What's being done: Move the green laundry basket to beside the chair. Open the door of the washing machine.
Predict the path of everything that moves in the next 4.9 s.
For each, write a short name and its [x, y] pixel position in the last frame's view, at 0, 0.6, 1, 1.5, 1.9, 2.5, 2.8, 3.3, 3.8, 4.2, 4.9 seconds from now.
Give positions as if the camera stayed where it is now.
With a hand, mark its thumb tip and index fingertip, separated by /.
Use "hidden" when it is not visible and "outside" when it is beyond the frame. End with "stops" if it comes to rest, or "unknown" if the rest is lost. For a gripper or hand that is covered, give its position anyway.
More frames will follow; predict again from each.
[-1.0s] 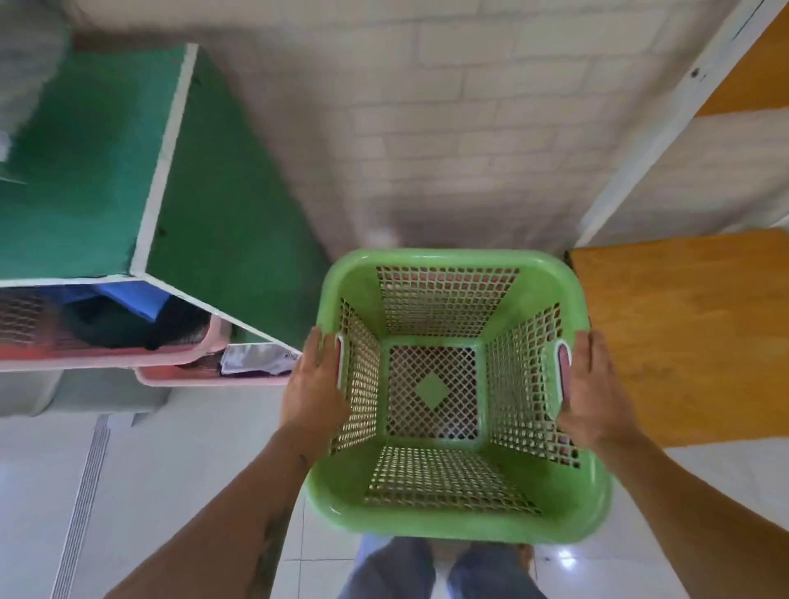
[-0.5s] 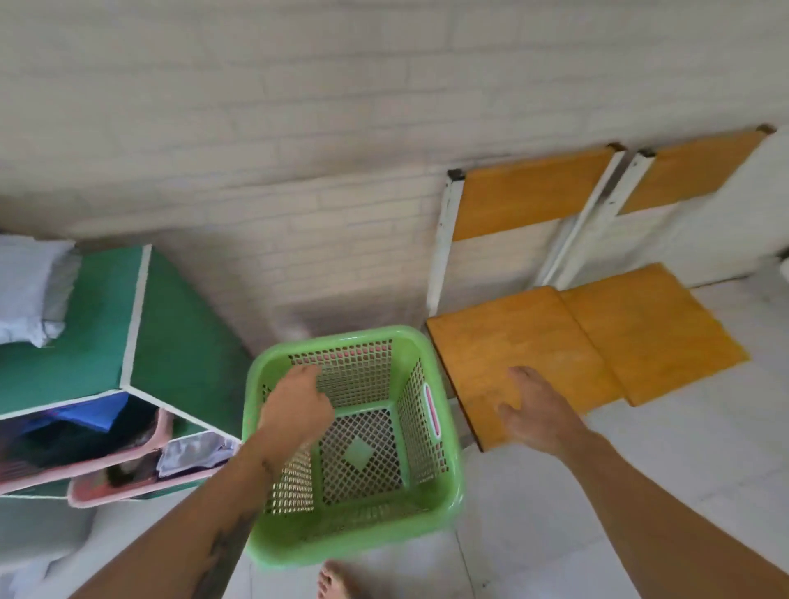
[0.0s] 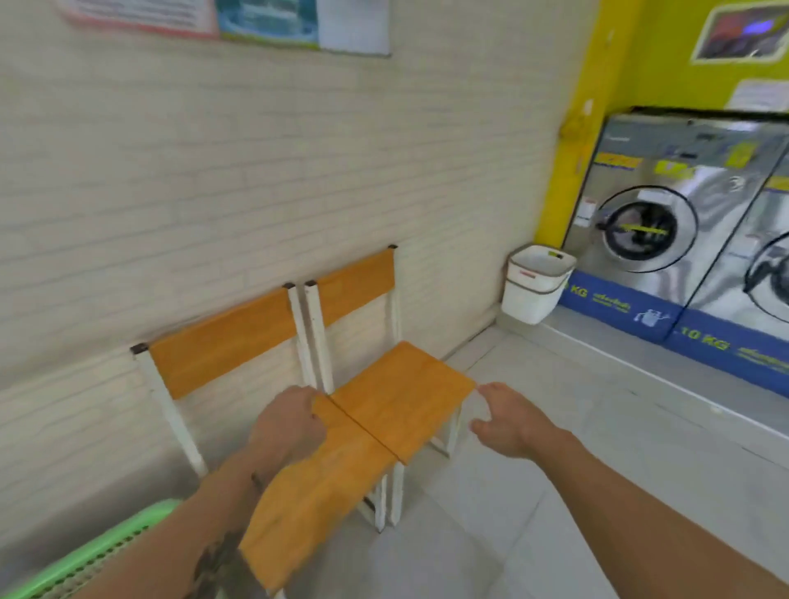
round washing machine door: [779, 279] [779, 279] [779, 279] [779, 279] [779, 279] [779, 279] [779, 279] outside outside outside outside
left hand: [325, 409]/[329, 389] [625, 306]/[622, 292] [751, 278]/[755, 279] outside outside outside outside outside outside outside outside
right hand: [480, 414]/[490, 381] [769, 346]/[787, 334] outside outside outside outside outside outside outside outside outside

